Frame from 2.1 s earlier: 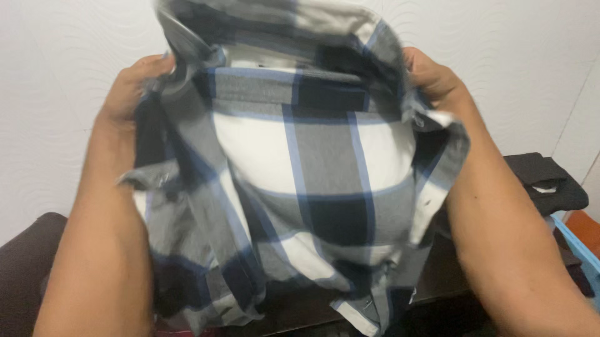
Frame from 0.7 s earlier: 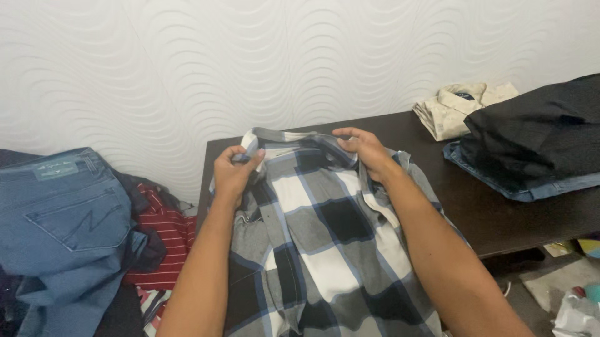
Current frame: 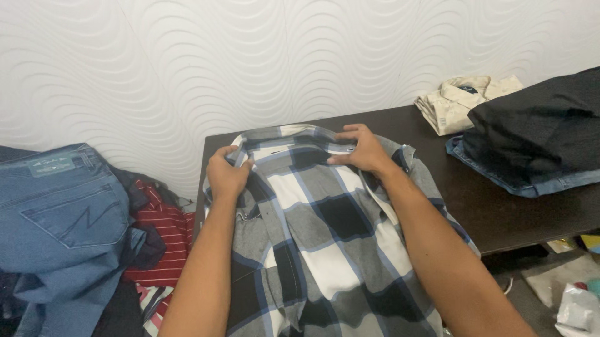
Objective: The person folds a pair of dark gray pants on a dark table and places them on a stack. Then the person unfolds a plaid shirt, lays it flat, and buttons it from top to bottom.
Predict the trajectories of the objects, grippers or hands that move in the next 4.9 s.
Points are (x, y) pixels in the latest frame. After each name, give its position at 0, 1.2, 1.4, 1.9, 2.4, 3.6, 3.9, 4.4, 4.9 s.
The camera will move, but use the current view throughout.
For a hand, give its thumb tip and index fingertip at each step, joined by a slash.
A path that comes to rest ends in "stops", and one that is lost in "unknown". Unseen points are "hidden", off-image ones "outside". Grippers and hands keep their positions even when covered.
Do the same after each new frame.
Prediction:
left hand: (251, 161)/(236, 150) (260, 154)/(241, 138) (275, 166)/(265, 147) (283, 169)/(278, 165) (287, 176)/(286, 166) (298, 165)/(297, 157) stops
right hand: (335, 157)/(339, 139) (341, 130)/(346, 124) (329, 144)/(329, 132) (320, 159)/(320, 147) (322, 167)/(316, 155) (312, 161)/(308, 145) (310, 160)/(305, 145) (310, 162)/(304, 146) (309, 164)/(303, 147)

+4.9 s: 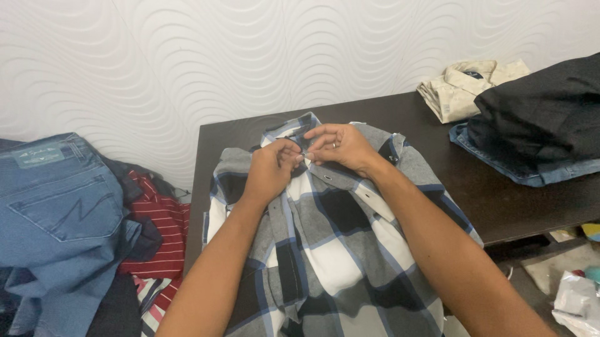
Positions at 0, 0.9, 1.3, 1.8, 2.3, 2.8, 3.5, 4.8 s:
left hand: (300, 156)/(299, 151) (302, 154)/(302, 151) (305, 151)/(302, 146) (302, 151)/(296, 144) (300, 151)/(284, 148) (300, 151)/(285, 154) (304, 157)/(288, 159) (294, 152)/(294, 146)

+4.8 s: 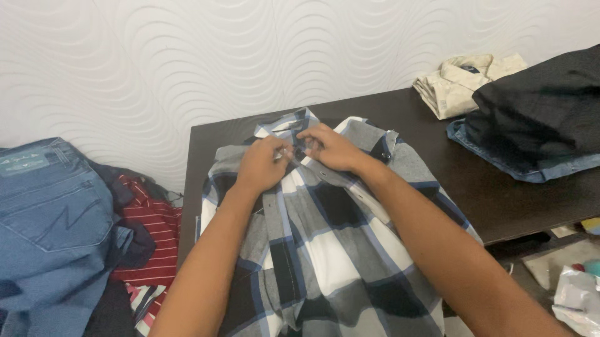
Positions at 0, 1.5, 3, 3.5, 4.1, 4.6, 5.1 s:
gray, black and white plaid shirt: (323, 245) (317, 225) stops
right hand: (306, 154)/(299, 138) (305, 151)/(303, 129) (308, 148)/(305, 134) (313, 131)/(310, 123) (309, 137)/(303, 122) stops

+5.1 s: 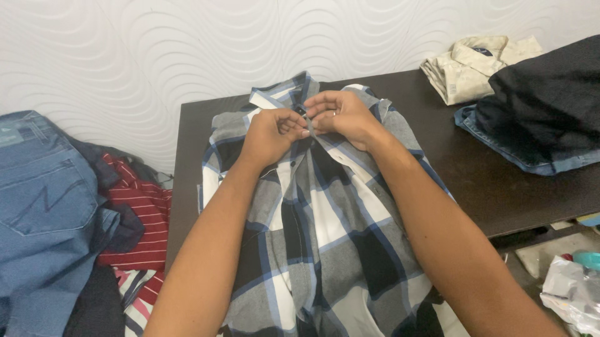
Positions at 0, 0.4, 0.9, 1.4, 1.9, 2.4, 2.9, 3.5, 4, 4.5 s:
gray, black and white plaid shirt: (318, 212) (318, 212) (318, 211) (317, 212) (317, 212) (316, 212) (319, 211) (313, 203) (308, 180) (308, 178)
left hand: (306, 134)/(304, 125) (306, 135)/(302, 127) (307, 128)/(301, 126) (301, 132)/(296, 121) (298, 132)/(287, 124) (299, 131)/(286, 123) (295, 136)/(288, 123) (300, 136)/(278, 105) (297, 120)/(270, 95) (292, 124)/(282, 122)
right hand: (317, 123)/(307, 106) (316, 128)/(305, 107) (303, 131)/(293, 114) (310, 126)/(301, 109) (307, 130)/(303, 122) (307, 127)/(306, 116) (328, 117)/(329, 109) (313, 132)/(311, 113) (306, 113)/(305, 97) (309, 101)/(307, 93)

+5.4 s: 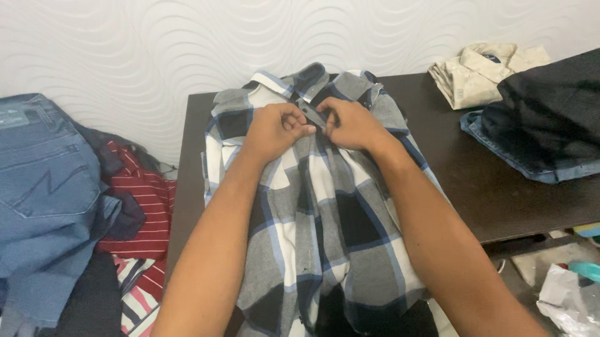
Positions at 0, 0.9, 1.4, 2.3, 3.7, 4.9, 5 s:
left hand: (313, 131)/(302, 124) (310, 147)/(316, 136) (311, 137)/(307, 136) (319, 138)/(321, 128) (320, 143)/(312, 131) (320, 136)/(315, 125) (320, 135)/(313, 124)

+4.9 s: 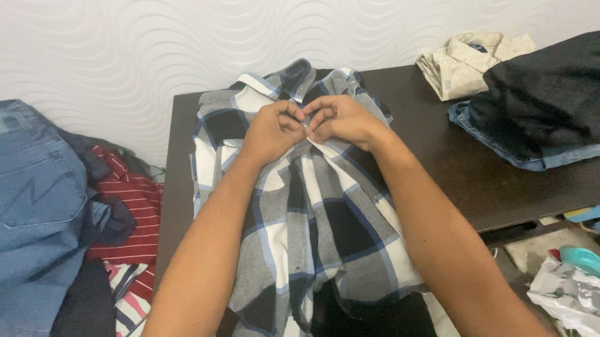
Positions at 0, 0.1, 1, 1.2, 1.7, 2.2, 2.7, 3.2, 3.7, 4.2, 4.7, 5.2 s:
gray, black and white plaid shirt: (307, 178) (307, 178) (306, 180) (306, 180) (306, 181) (305, 180) (307, 176) (294, 153) (291, 146) (290, 144) (293, 144) (295, 146)
left hand: (306, 133)/(301, 122) (307, 132)/(299, 122) (304, 133)/(289, 129) (304, 134)/(289, 130) (304, 133)/(285, 131) (305, 141)/(296, 139) (285, 151)/(283, 123) (279, 125)/(273, 103) (279, 119)/(265, 97) (290, 118)/(274, 118) (287, 139)/(282, 129) (298, 139)/(285, 133)
right hand: (313, 135)/(304, 116) (314, 128)/(306, 113) (316, 136)/(313, 140) (314, 135)/(315, 142) (314, 130)/(315, 140) (322, 124)/(322, 120) (321, 144)/(313, 122) (307, 122)/(303, 102) (303, 116)/(301, 99) (303, 133)/(305, 100) (319, 102)/(313, 94) (309, 134)/(310, 119)

